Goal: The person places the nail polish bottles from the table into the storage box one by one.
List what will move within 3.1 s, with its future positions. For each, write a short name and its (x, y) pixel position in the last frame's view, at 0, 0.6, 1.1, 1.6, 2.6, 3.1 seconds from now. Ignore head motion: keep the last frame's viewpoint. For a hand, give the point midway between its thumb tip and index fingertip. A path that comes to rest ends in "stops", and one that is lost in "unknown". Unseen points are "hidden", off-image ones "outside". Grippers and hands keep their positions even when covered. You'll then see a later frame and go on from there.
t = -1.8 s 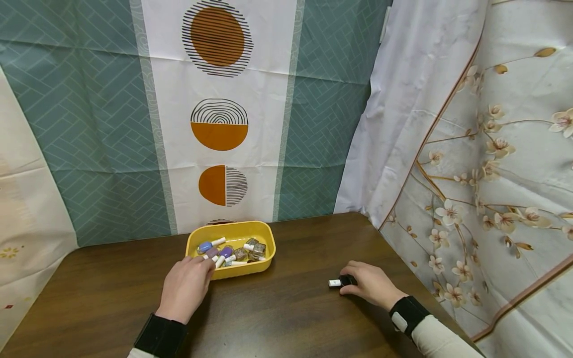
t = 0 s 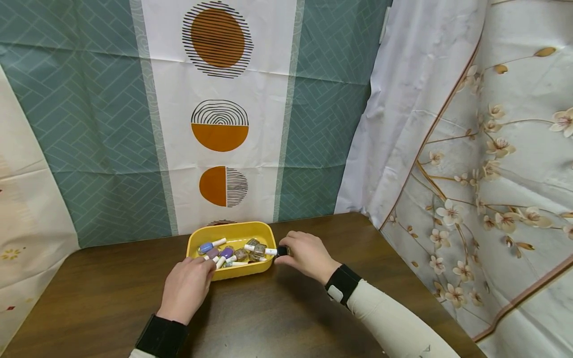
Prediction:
black nail polish bottle with white cap: (277, 252) (258, 248) (248, 250) (243, 253) stops
right hand: (275, 256) (256, 253) (248, 257) stops

